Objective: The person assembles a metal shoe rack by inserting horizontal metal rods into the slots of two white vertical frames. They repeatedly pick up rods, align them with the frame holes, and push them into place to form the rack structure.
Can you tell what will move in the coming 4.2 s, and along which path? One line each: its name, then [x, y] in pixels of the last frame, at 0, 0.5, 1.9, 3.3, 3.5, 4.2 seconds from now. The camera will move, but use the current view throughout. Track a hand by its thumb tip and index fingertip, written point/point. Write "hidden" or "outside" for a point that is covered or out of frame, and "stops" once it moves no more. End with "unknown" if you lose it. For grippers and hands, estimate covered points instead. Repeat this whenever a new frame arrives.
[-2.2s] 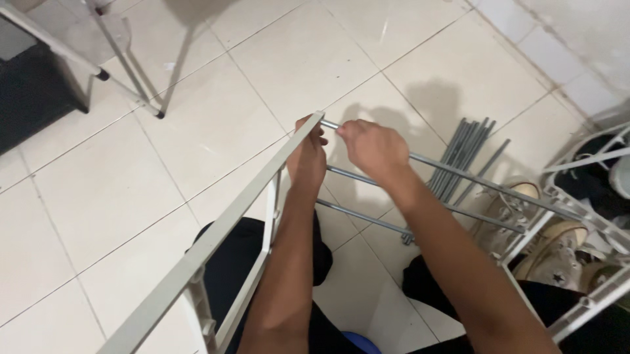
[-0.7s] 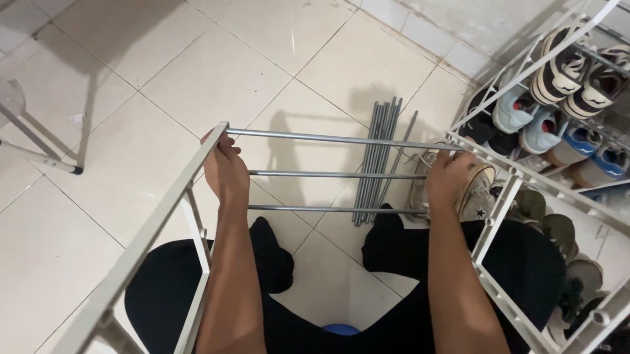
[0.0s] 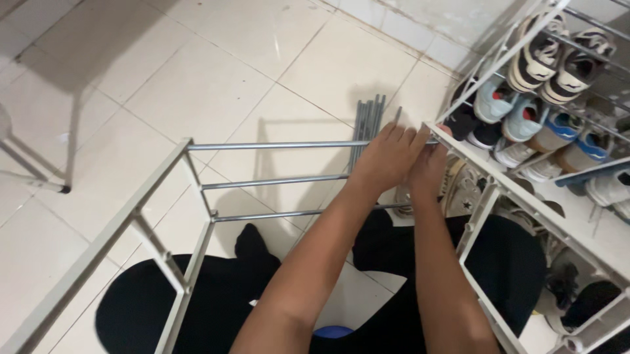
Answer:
white shoe rack frame with metal rods: [310, 179] [311, 179] [307, 177] [304, 186] [301, 190] [299, 193]
gray metal rod: [310, 145] [306, 146] [311, 139] [300, 148] [296, 152] [296, 152]
left hand: [412, 150]/[420, 128] [431, 142]/[400, 145] [414, 128]/[411, 124] [258, 135]/[227, 131] [225, 148]/[191, 180] [221, 140]/[181, 169]
right hand: [422, 131]/[432, 120] [422, 131]/[431, 114] [444, 122]/[434, 121] [416, 124]/[416, 123] [408, 125]/[409, 124] [401, 129]/[410, 131]

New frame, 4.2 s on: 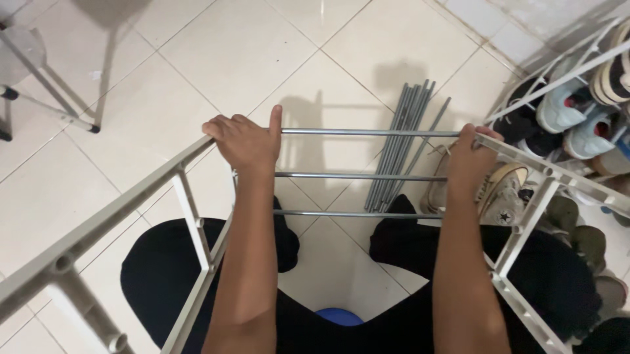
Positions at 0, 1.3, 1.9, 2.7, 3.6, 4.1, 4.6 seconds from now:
white shoe rack frame with metal rods: [345, 176] [343, 167] [330, 173] [333, 173] [323, 178] [323, 183] [324, 190]
gray metal rod: [349, 132] [343, 126] [327, 130] [331, 130] [328, 132] [327, 136] [329, 142]
left hand: [276, 106]/[230, 129] [451, 128]/[431, 132] [443, 129]/[423, 136] [418, 130]/[392, 133] [404, 137]/[390, 131] [350, 140]/[332, 140] [349, 147]/[328, 148]
right hand: [470, 127]/[479, 130] [478, 121]/[467, 123] [453, 121]/[460, 120] [441, 119]/[457, 120] [427, 125]/[453, 132] [424, 138]/[463, 143] [422, 151]/[441, 161]

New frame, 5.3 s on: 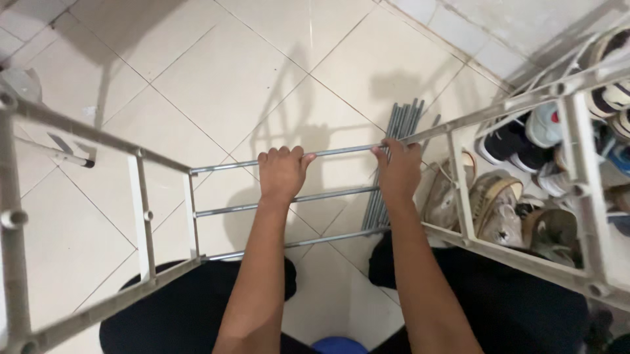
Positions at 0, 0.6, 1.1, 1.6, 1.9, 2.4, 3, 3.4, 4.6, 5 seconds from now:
white shoe rack frame with metal rods: [300, 199] [288, 178] [288, 178] [284, 173] [287, 165] [288, 155] stops
gray metal rod: [300, 156] [285, 147] [275, 149] [277, 145] [280, 138] [280, 129] stops
gray metal rod: hidden hidden hidden hidden hidden hidden hidden [404, 156] [262, 143] [319, 160]
left hand: [313, 155]/[298, 162] [289, 139]/[278, 147] [281, 143]/[270, 148] [297, 162]/[280, 143] [323, 194]/[312, 170] [330, 191]/[318, 163] [360, 190]/[359, 172] [356, 197]/[356, 184] [262, 223]/[256, 211] [219, 209]/[194, 201]
right hand: [373, 148]/[385, 142] [334, 131]/[344, 125] [331, 144]/[332, 123] [320, 174]/[326, 153] [337, 197]/[338, 176] [350, 185]/[341, 163] [383, 187]/[390, 190] [383, 189]/[393, 185] [308, 194]/[314, 194] [331, 165]/[326, 158]

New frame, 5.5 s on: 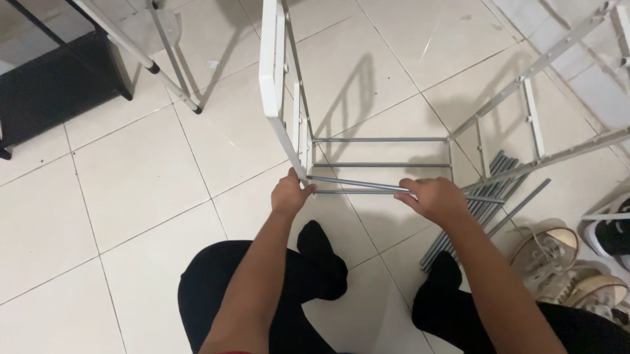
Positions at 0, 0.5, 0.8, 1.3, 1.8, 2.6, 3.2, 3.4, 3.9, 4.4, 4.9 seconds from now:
gray metal rod: [406, 190] [400, 189] [377, 195] [399, 198] [399, 198] [385, 220] [402, 188] [397, 189] [392, 190] stops
left hand: [315, 188]/[296, 177] [308, 181]/[299, 183] [307, 183]/[298, 183] [302, 184]/[293, 179] [302, 181]/[294, 178] stops
right hand: [399, 195]/[404, 187] [402, 194]/[397, 184] [363, 195]/[357, 184] [380, 197]/[376, 190] [369, 197]/[371, 189] [328, 192]/[323, 182] [319, 182]/[327, 180] [319, 178]/[322, 179] [314, 178]/[320, 178] [310, 180]/[317, 175] [317, 182]/[325, 171]

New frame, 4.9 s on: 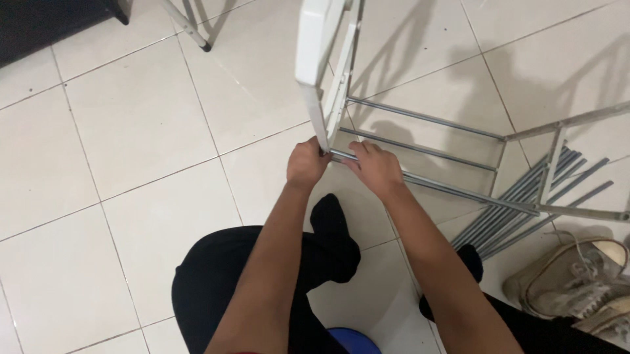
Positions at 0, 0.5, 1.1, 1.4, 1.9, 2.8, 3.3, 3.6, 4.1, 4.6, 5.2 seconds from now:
gray metal rod: [433, 183] [433, 181] [433, 182] [432, 181] [433, 182] [434, 182] [433, 184] [435, 184] [420, 174] [417, 164] [413, 167]
left hand: [330, 155]/[322, 149] [330, 155]/[320, 150] [330, 153]/[319, 150] [330, 154]/[320, 149] [329, 153]/[318, 150] [330, 154]/[319, 149] [330, 155]/[318, 149] [329, 154]/[317, 149] [329, 167]/[310, 165] [483, 187]/[486, 181] [521, 199]/[514, 190]
right hand: [345, 162]/[355, 149] [351, 157]/[354, 159] [344, 156]/[350, 155] [342, 154]/[348, 157] [344, 155]/[352, 157] [341, 158]/[347, 151] [342, 156]/[345, 156] [341, 154]/[346, 155] [395, 176]/[401, 166] [533, 202]/[553, 200] [540, 196]/[548, 189]

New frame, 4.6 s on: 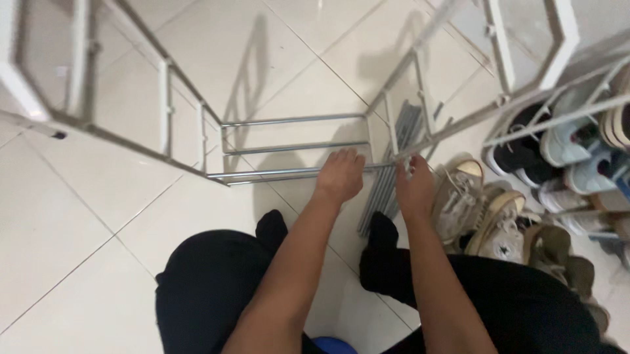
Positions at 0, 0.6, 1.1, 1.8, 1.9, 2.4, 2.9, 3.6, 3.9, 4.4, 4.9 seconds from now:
white shoe rack frame with metal rods: [297, 147] [303, 151] [303, 148] [303, 146] [304, 146] [302, 146] [302, 145] [302, 145] [302, 145] [301, 145] [305, 136]
gray metal rod: [300, 171] [303, 175] [302, 173] [302, 170] [303, 171] [302, 171] [298, 171] [299, 170] [299, 170] [299, 169] [306, 158]
left hand: [358, 170]/[359, 164] [395, 167]/[388, 162] [390, 163]/[386, 162] [393, 161]/[390, 157] [396, 159]/[389, 158] [395, 158]/[390, 155] [381, 164]/[378, 157] [377, 165]/[364, 165] [376, 164]/[363, 164] [374, 161]/[362, 161] [384, 153]/[385, 146]
right hand: [400, 167]/[414, 159] [404, 160]/[408, 151] [405, 158]/[410, 151] [407, 157]/[410, 149] [406, 156]/[409, 149] [405, 157]/[408, 150] [383, 156]/[401, 153] [393, 150]/[397, 155] [390, 153]/[398, 155] [380, 154]/[390, 151] [394, 191]/[404, 188]

